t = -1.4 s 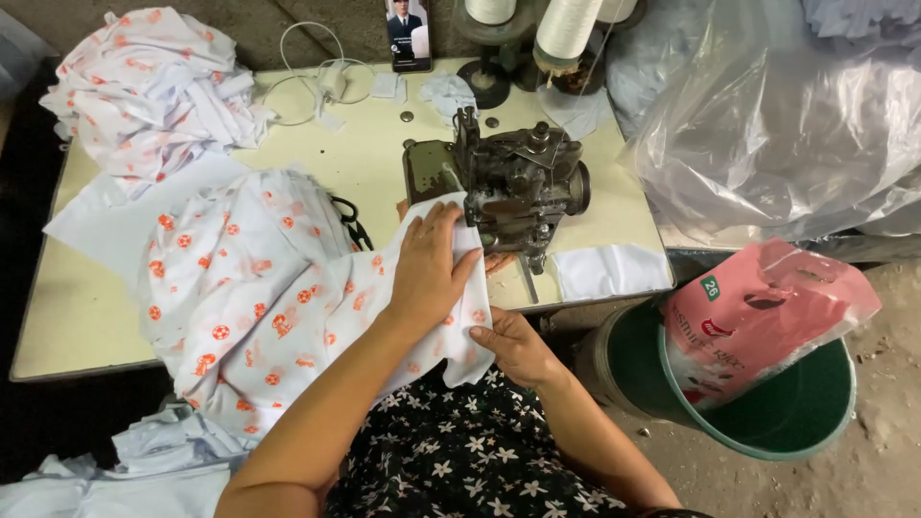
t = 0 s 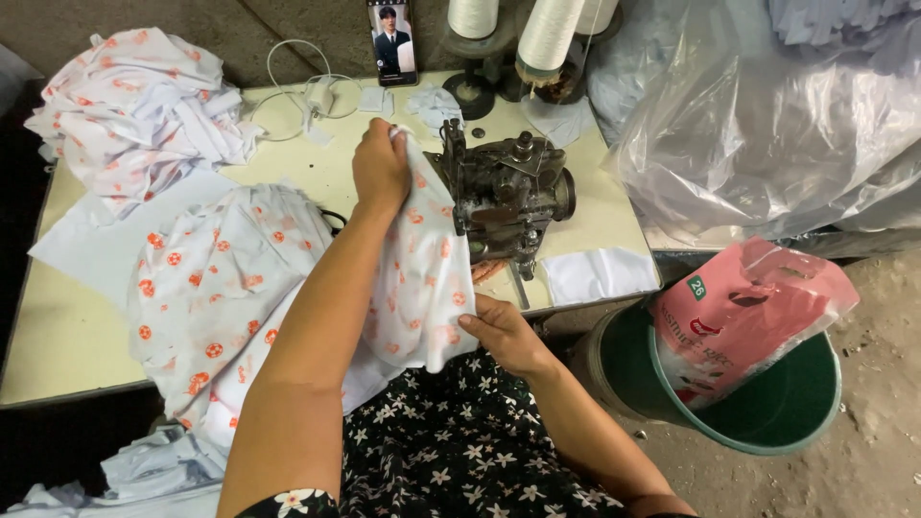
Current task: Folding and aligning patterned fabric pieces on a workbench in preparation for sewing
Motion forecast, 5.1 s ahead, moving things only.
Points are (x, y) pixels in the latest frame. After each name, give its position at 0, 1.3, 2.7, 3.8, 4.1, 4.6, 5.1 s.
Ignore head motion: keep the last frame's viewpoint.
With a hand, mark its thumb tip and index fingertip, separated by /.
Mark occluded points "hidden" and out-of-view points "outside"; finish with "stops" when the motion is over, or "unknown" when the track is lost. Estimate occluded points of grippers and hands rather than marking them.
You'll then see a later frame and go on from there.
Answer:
white fabric piece with orange print: (417, 273) (407, 308) (278, 376) (267, 366) (270, 366) (255, 378) (277, 364)
left hand: (401, 133)/(392, 137) (235, 272)/(229, 270) (252, 301)/(247, 293) (247, 283)/(240, 267) (243, 261)/(247, 251) (237, 309)/(235, 302) (258, 282)/(252, 279)
right hand: (457, 315)/(443, 305) (570, 310)/(572, 307) (309, 373)/(293, 353) (269, 288)/(262, 283) (276, 291)/(264, 285) (252, 340)/(267, 298) (308, 368)/(309, 352)

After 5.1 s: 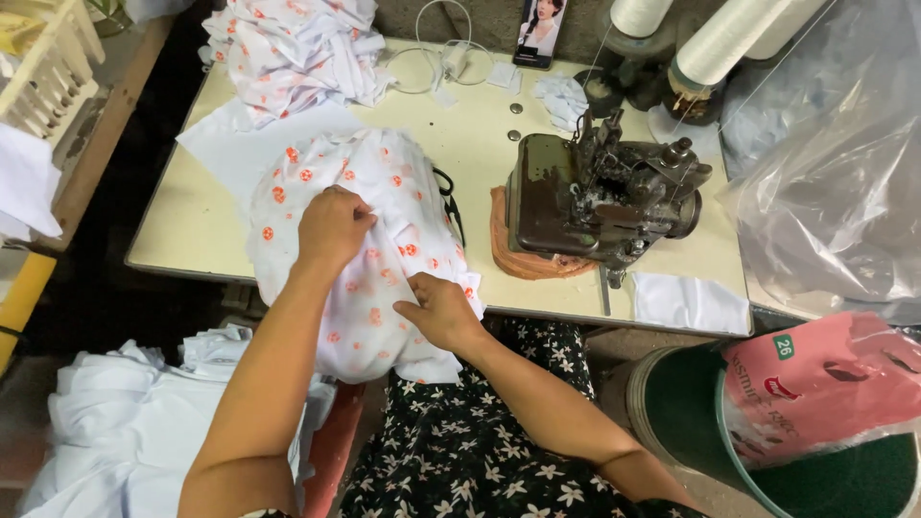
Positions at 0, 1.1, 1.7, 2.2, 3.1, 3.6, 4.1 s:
white fabric piece with orange print: (371, 299) (409, 325) (515, 327) (525, 318) (486, 340) (463, 288) (468, 278)
left hand: (371, 219)/(366, 216) (354, 256)/(352, 256) (405, 284)/(398, 281) (434, 258)/(430, 253) (584, 223)/(577, 219) (584, 272)/(579, 232) (600, 265)/(589, 218)
right hand: (400, 310)/(403, 297) (505, 342)/(507, 338) (637, 334)/(644, 335) (648, 317)/(659, 323) (526, 307)/(519, 294) (531, 332)/(519, 321) (543, 324)/(536, 306)

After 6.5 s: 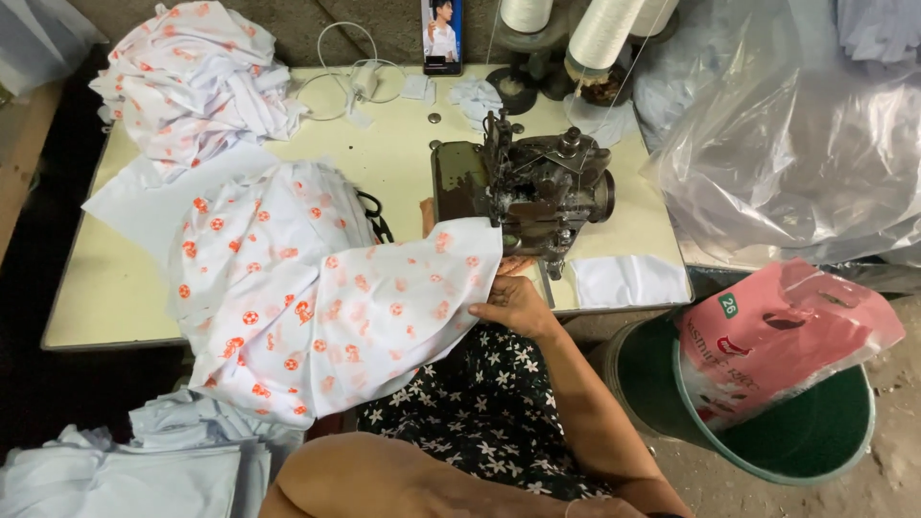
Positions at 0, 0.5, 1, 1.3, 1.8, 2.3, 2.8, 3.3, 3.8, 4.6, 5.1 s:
white fabric piece with orange print: (386, 309) (387, 314) (373, 305) (372, 313) (383, 311) (388, 295) (437, 293) (449, 274) (411, 268) (472, 295) (544, 455)
right hand: (465, 312)/(469, 297) (466, 308)/(469, 298) (471, 316)/(460, 306) (468, 323)/(467, 323) (482, 344)/(471, 332) (494, 334)/(490, 327) (498, 328)/(493, 319) (501, 323)/(496, 306) (458, 282)/(454, 268) (621, 320)/(612, 327) (540, 333)/(497, 317)

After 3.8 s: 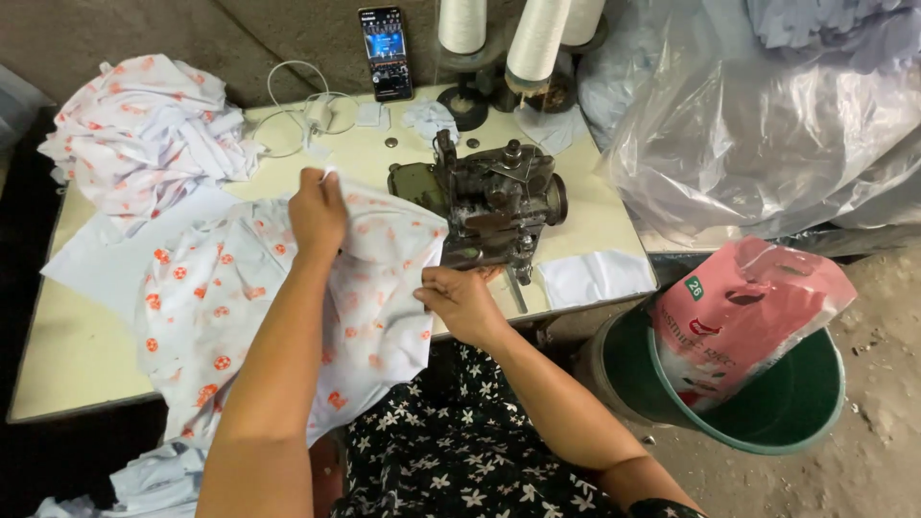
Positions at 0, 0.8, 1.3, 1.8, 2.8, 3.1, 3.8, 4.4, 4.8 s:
white fabric piece with orange print: (377, 288) (432, 307) (506, 449) (500, 435) (353, 383) (378, 314) (335, 317) stops
left hand: (333, 176)/(328, 180) (343, 323)/(330, 321) (428, 368)/(433, 332) (381, 357)/(365, 317) (343, 327)/(353, 315) (442, 262)/(441, 253) (431, 279)/(442, 272) (454, 287)/(457, 254) (463, 291)/(461, 250)
right hand: (423, 296)/(418, 283) (572, 312)/(566, 320) (493, 335)/(450, 324) (420, 354)/(409, 352) (438, 437)/(409, 395) (431, 289)/(428, 291) (456, 266)/(452, 284) (471, 279)/(467, 274) (464, 303)/(465, 302)

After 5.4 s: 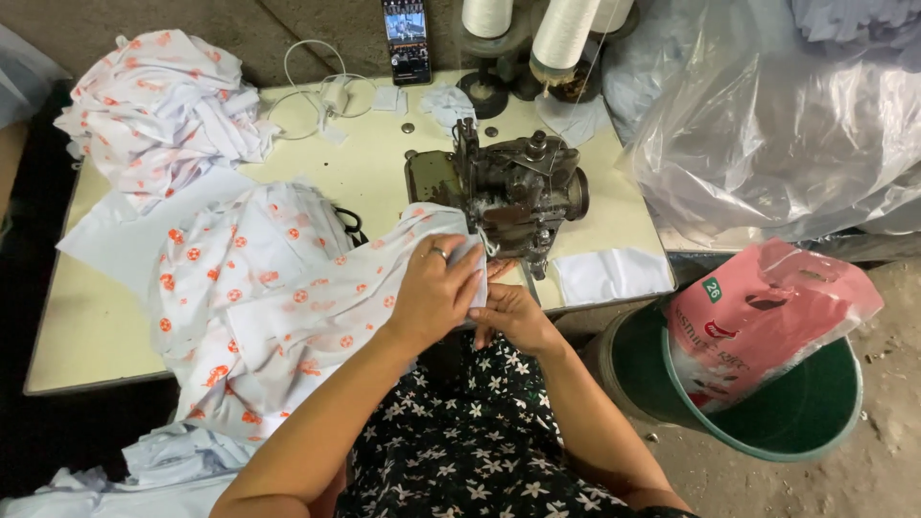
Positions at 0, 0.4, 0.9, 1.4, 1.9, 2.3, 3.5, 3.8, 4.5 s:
white fabric piece with orange print: (350, 295) (349, 296) (350, 290) (348, 297) (346, 301) (377, 290) (387, 303) (384, 300) (393, 294)
left hand: (481, 272)/(485, 248) (480, 262)/(483, 243) (482, 259)/(484, 241) (480, 259)/(484, 242) (444, 301)/(423, 260) (330, 333)/(326, 326) (340, 290)/(334, 271) (305, 299)/(316, 272) (321, 290)/(323, 262)
right hand: (467, 314)/(470, 309) (462, 317)/(463, 312) (464, 313)/(465, 310) (464, 313)/(465, 313) (456, 324)/(455, 313) (451, 335)/(443, 321) (501, 343)/(458, 311) (509, 346)/(455, 310) (509, 339)/(457, 304)

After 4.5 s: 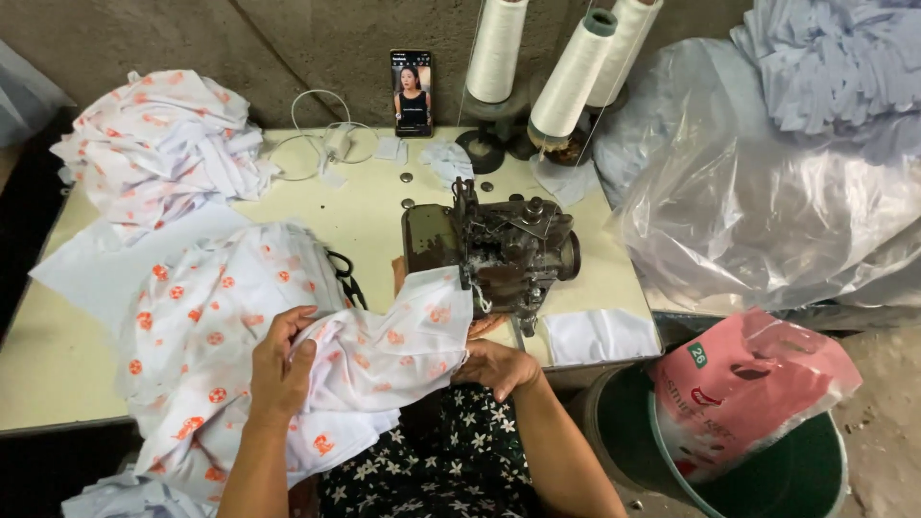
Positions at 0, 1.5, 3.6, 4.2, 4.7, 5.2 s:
right hand: (500, 399)/(447, 358) (507, 407)/(449, 366) (482, 372)/(446, 339) (480, 377)/(443, 345) (450, 358)/(444, 336) (454, 372)/(446, 358)

